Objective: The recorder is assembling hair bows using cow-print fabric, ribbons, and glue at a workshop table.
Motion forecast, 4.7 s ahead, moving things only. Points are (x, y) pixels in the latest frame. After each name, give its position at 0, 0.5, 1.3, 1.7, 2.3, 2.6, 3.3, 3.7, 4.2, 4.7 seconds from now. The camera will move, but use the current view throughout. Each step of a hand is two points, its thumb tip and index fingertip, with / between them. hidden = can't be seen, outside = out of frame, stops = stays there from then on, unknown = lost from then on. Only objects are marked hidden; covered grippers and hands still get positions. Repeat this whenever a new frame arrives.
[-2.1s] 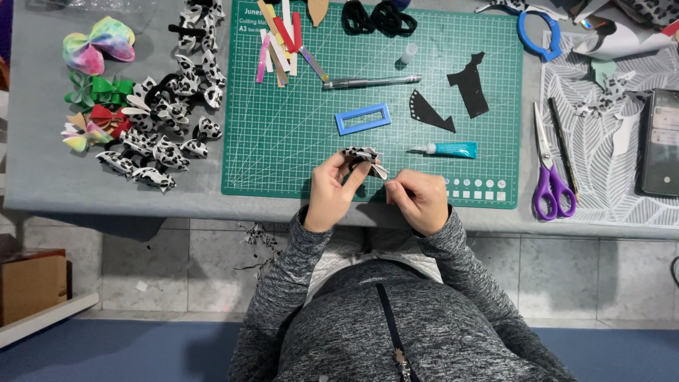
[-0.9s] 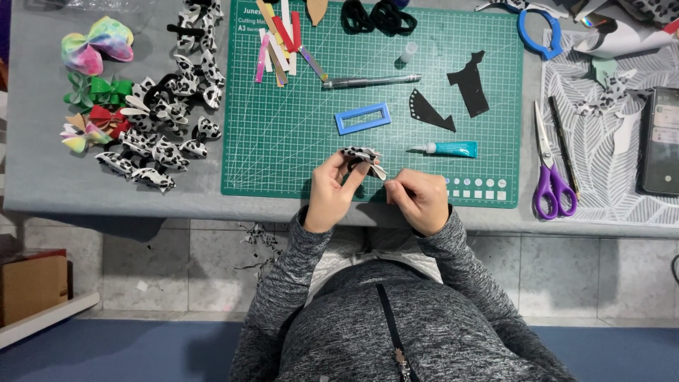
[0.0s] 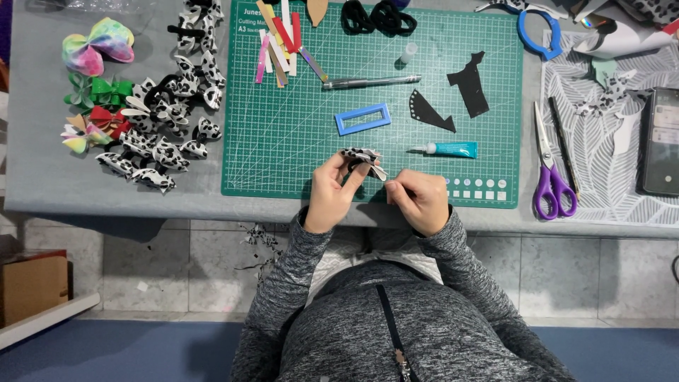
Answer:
left hand: (368, 166)/(372, 157) (368, 168)/(372, 157) (368, 167)/(372, 157) (368, 166)/(372, 157) (368, 166)/(372, 157) (369, 167)/(373, 157) (368, 165)/(374, 151) (365, 161)/(370, 147) (360, 167)/(364, 150) (349, 169)/(349, 148)
right hand: (387, 181)/(393, 193) (386, 180)/(392, 193) (385, 181)/(392, 194) (386, 181)/(392, 193) (386, 180)/(392, 192) (387, 180)/(394, 193) (398, 165)/(397, 167) (389, 169)/(381, 154) (393, 163)/(382, 151) (372, 186)/(387, 158)

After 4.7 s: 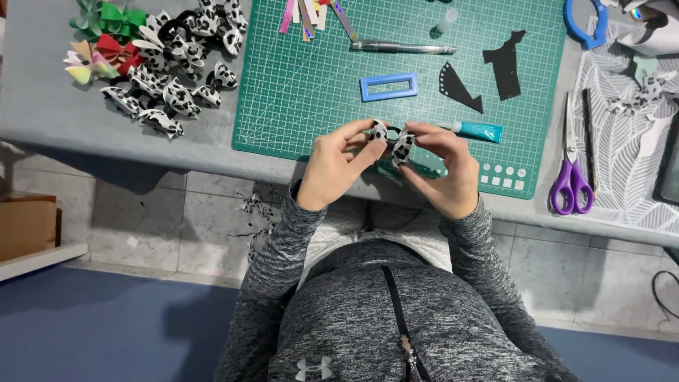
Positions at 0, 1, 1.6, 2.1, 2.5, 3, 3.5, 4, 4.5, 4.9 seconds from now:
cow-print hair bow: (393, 140) (390, 140) (393, 139) (394, 139) (394, 141) (374, 161) (288, 113) (195, 61) (94, 4) (94, 4)
left hand: (381, 145)/(381, 123) (390, 148)/(389, 125) (395, 148)/(392, 124) (396, 149)/(394, 128) (395, 147)/(393, 124) (382, 161)/(387, 144) (189, 22)/(188, 14) (113, 19)/(113, 23) (250, 58)/(258, 74) (349, 187)/(350, 174)
right hand: (400, 167)/(424, 137) (403, 155)/(422, 111) (406, 156)/(423, 109) (405, 158)/(423, 112) (403, 163)/(421, 109) (403, 161)/(417, 128) (416, 169)/(433, 139) (413, 166)/(426, 142) (464, 139)/(479, 110) (464, 134)/(469, 114)

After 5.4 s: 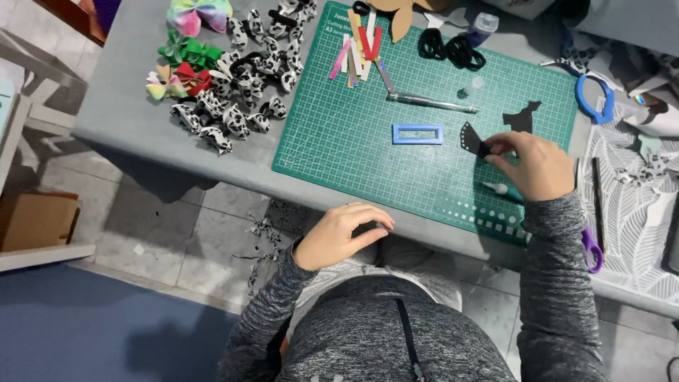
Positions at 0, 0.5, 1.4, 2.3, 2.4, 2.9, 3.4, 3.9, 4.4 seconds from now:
black fabric scrap with holes: (474, 142) (450, 164) (420, 192) stops
left hand: (385, 234)/(387, 225) (385, 206)/(388, 199) (382, 189)/(385, 183) (354, 180)/(352, 194) (349, 183)/(345, 196) (355, 170)/(350, 195) (368, 177)/(342, 184) (351, 164)/(325, 188) (348, 171)/(327, 187)
right hand: (488, 159)/(490, 141) (471, 172)/(469, 160) (437, 202)/(438, 188) (453, 225)/(454, 228) (451, 224)/(453, 230) (446, 224)/(450, 229) (443, 222)/(448, 228) stops

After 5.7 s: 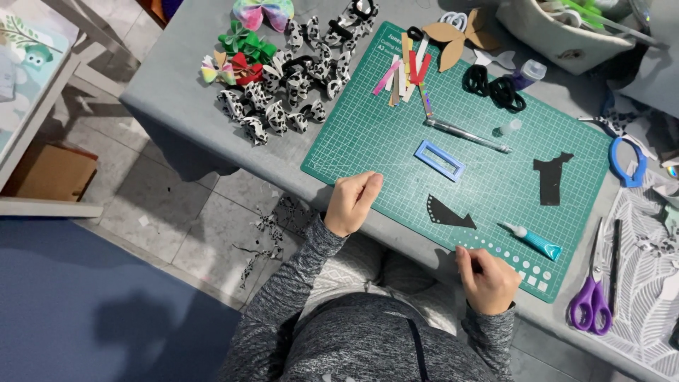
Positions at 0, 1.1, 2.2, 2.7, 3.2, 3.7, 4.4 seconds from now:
black fabric scrap with holes: (447, 214) (447, 214) (447, 214) (447, 214) (446, 207) (459, 198) (459, 198)
blue rectangular template: (439, 160) (439, 160) (439, 160) (439, 160) (444, 164) (451, 159) (458, 202)
silver pen: (468, 137) (468, 137) (468, 137) (468, 137) (468, 137) (468, 137) (555, 163)
left hand: (378, 178)/(365, 199) (386, 178)/(369, 196) (388, 180)/(363, 198) (398, 182)/(388, 169) (429, 169)/(438, 146) (433, 169)/(440, 145) (441, 208)/(450, 185)
right hand: (460, 246)/(465, 254) (461, 244)/(467, 254) (461, 245)/(468, 257) (458, 249)/(468, 244) (431, 251)/(455, 214) (499, 171)/(504, 153) (548, 185)/(559, 176)

